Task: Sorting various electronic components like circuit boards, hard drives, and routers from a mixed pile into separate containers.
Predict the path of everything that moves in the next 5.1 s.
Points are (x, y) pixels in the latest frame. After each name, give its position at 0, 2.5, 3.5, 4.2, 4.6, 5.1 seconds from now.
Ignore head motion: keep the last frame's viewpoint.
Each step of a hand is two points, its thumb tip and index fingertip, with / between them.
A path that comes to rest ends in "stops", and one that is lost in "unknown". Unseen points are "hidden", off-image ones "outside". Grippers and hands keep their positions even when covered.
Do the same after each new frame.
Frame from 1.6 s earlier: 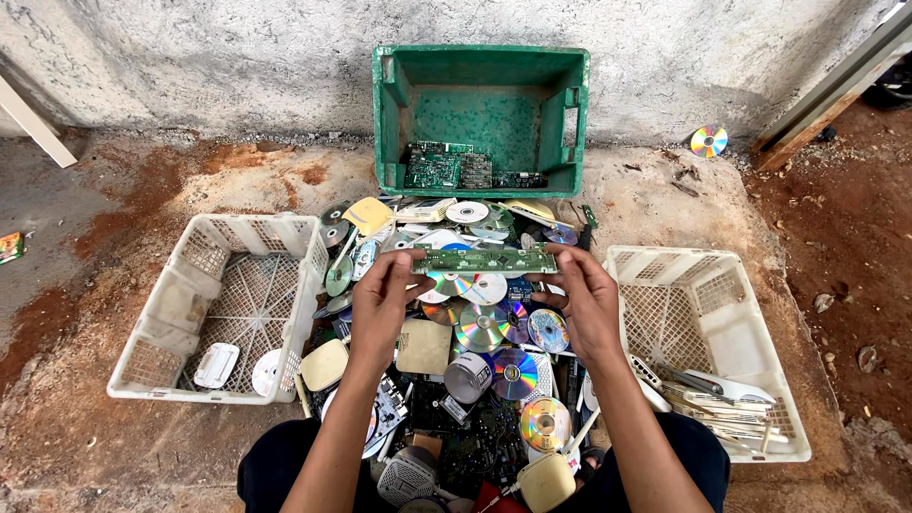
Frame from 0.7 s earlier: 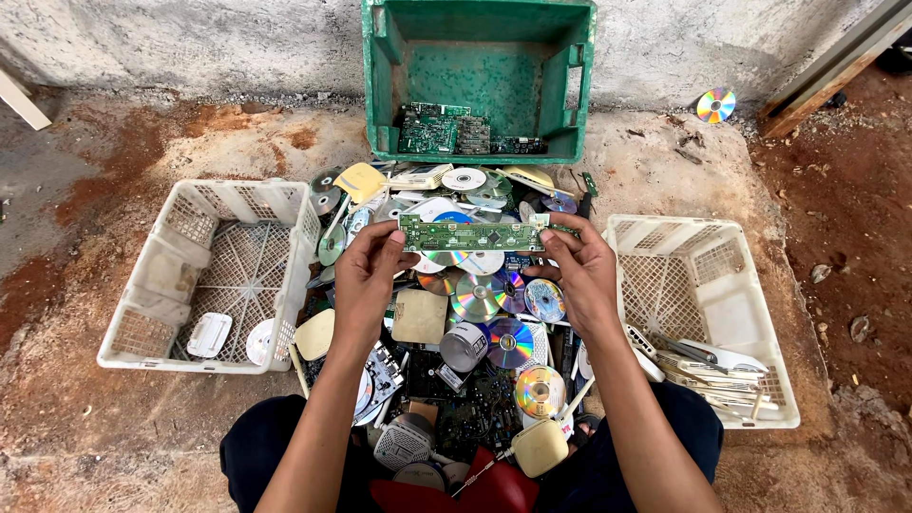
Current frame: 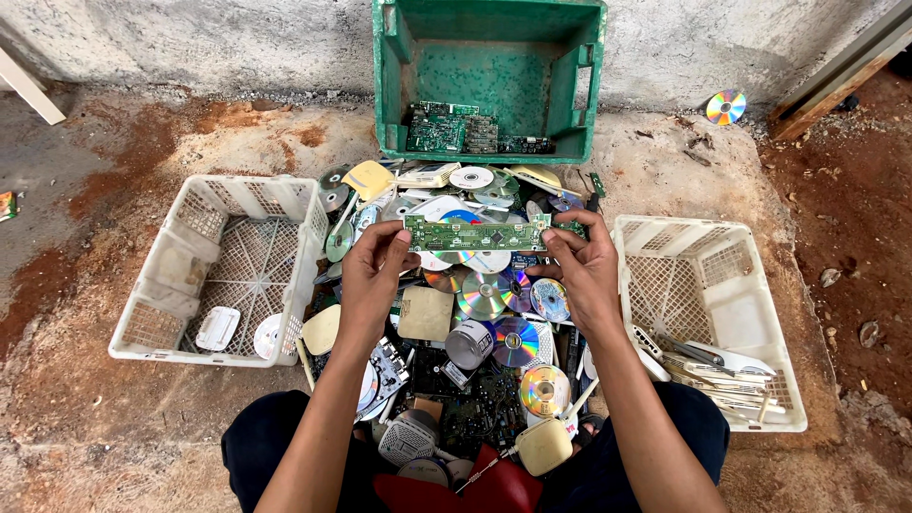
narrow green circuit board: (484, 237) (496, 145) stops
large silver and black hard drive: hidden hidden hidden (448, 378) (435, 374) (477, 276)
left hand: (404, 235)/(408, 227) (364, 421)/(354, 417) (376, 245)/(379, 234) (370, 240)/(375, 230) (371, 239)/(374, 230) (435, 268)/(429, 255)
right hand: (550, 237)/(559, 219) (535, 165)/(530, 164) (470, 369)/(465, 369) (450, 374)/(450, 383) (457, 387)/(455, 394) (508, 294)/(507, 291)

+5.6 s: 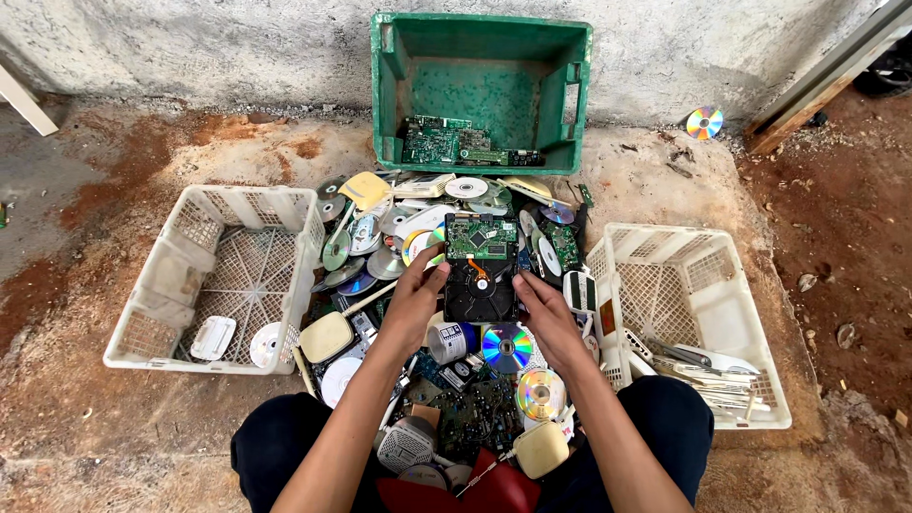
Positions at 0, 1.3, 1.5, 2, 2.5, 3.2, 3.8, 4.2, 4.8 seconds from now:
large silver and black hard drive: (480, 266) (479, 231) (472, 238) (491, 258) (476, 252) (478, 254) (485, 260) (491, 262) (496, 271)
left hand: (438, 263)/(439, 243) (521, 253)/(437, 218) (486, 242)/(467, 224) (456, 247)/(475, 256) (470, 256)/(463, 230) (472, 255)/(468, 233) (453, 243)/(454, 237) (454, 242)/(448, 243) (462, 262)/(470, 255)
right hand: (518, 279)/(519, 273) (515, 270)/(504, 245) (508, 274)/(493, 243) (510, 283)/(520, 246) (498, 278)/(511, 238) (499, 283)/(510, 241) (502, 280)/(510, 247) (507, 273)/(508, 248) (520, 278)/(519, 258)

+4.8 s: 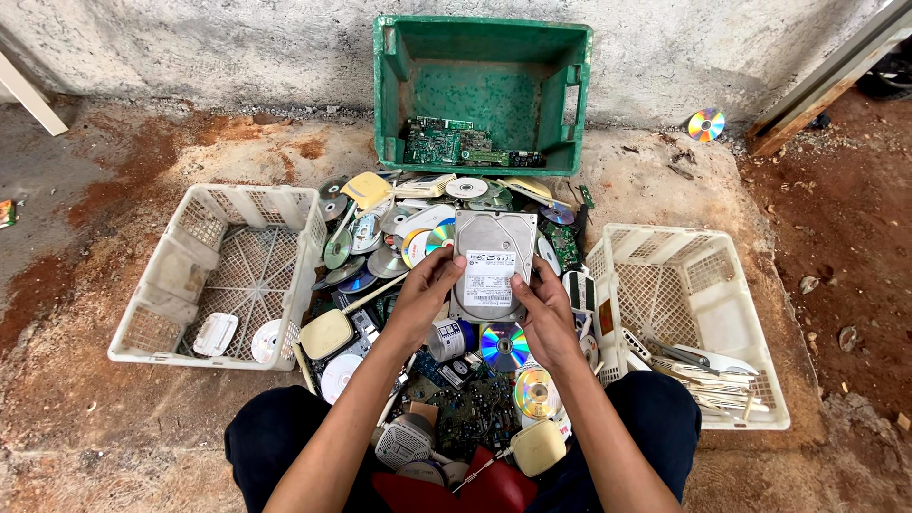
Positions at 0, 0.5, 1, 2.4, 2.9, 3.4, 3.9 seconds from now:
large silver and black hard drive: (492, 265) (494, 282) (488, 266) (529, 168) (520, 147) stops
left hand: (459, 257)/(466, 250) (462, 274)/(468, 261) (449, 275)/(446, 253) unknown
right hand: (516, 273)/(515, 253) (516, 289)/(514, 271) (513, 270)/(509, 258) (527, 164)/(539, 180) (528, 156)/(527, 153) (539, 190)/(540, 188) (509, 263)/(509, 260)

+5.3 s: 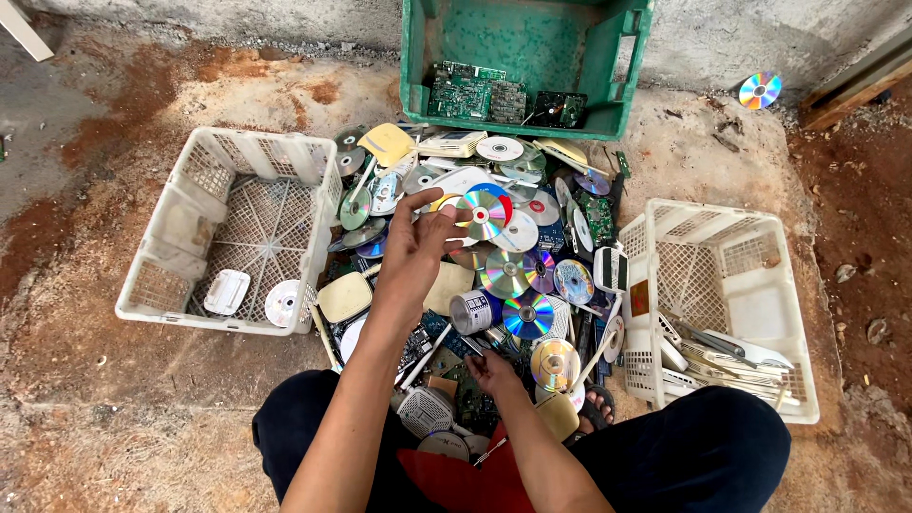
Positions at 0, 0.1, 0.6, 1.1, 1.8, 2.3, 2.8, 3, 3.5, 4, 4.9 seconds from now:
small laptop hard drive: (472, 346) (469, 352) (500, 248) (520, 228) (526, 219) (535, 216) (543, 218) (553, 220) (547, 222) (546, 202) (534, 213)
left hand: (450, 209)/(442, 195) (453, 213)/(444, 198) (460, 234)/(447, 214) (499, 247)/(504, 225) (505, 241)/(501, 210) (555, 244)/(507, 189) (546, 231)/(530, 186) (532, 236)/(536, 202) (512, 226)/(528, 200) (502, 231)/(509, 208) (506, 233)/(510, 214)
right hand: (481, 350)/(478, 355) (480, 353)/(476, 359) (518, 275)/(513, 287) (546, 259)/(532, 260) (553, 253)/(536, 241) (564, 255)/(550, 243) (542, 269)/(547, 246) (536, 273)/(567, 227) (548, 265)/(572, 226) (591, 209)/(602, 188) (568, 235)/(565, 213)

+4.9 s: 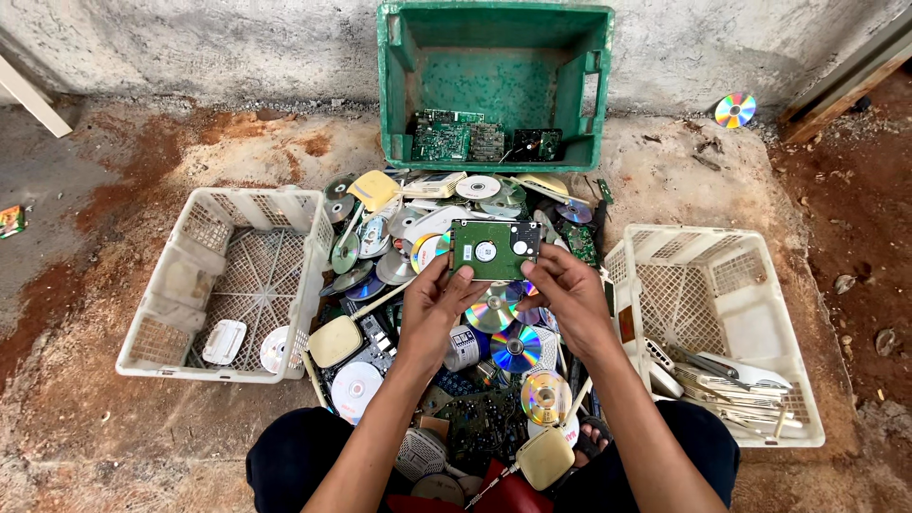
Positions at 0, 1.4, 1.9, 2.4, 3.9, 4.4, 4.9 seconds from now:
small laptop hard drive: (494, 249) (534, 164) (542, 167) hidden hidden hidden hidden
blue motherboard: hidden (526, 276) (526, 276) (526, 276) (510, 258) (485, 281) (491, 242)
right hand: (530, 267)/(527, 246) (546, 168)/(549, 162) (544, 174)/(542, 165) (554, 212)/(551, 198) (512, 267)/(523, 278) (515, 269)/(524, 274) (569, 266)/(566, 276)

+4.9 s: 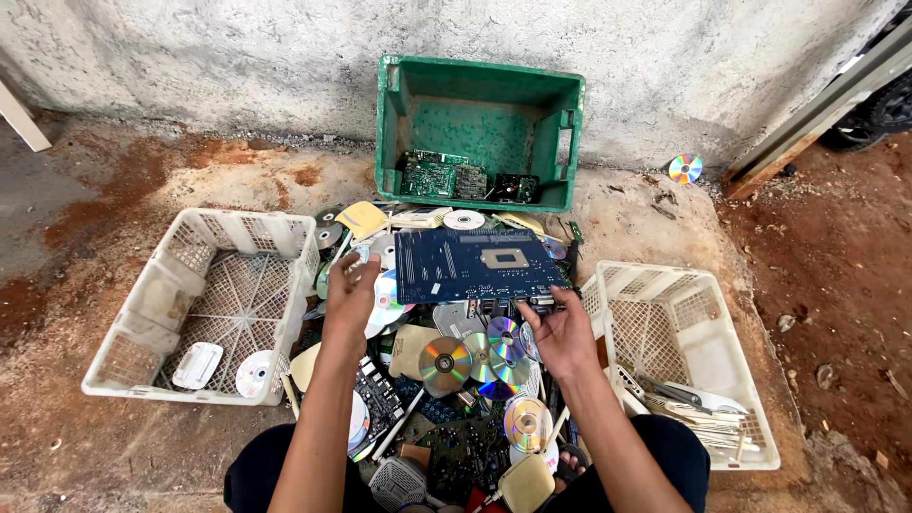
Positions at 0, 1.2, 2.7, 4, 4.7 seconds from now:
blue motherboard: (482, 266) (481, 257) (491, 266) (504, 302) (510, 297)
left hand: (375, 257)/(362, 253) (375, 251)/(384, 241) (392, 269)/(403, 246) (398, 275)/(419, 258) (406, 284)/(412, 269)
right hand: (554, 289)/(550, 299) (598, 290)/(572, 276) (595, 281)/(582, 258) (606, 298)/(600, 258) (589, 295)/(586, 282)

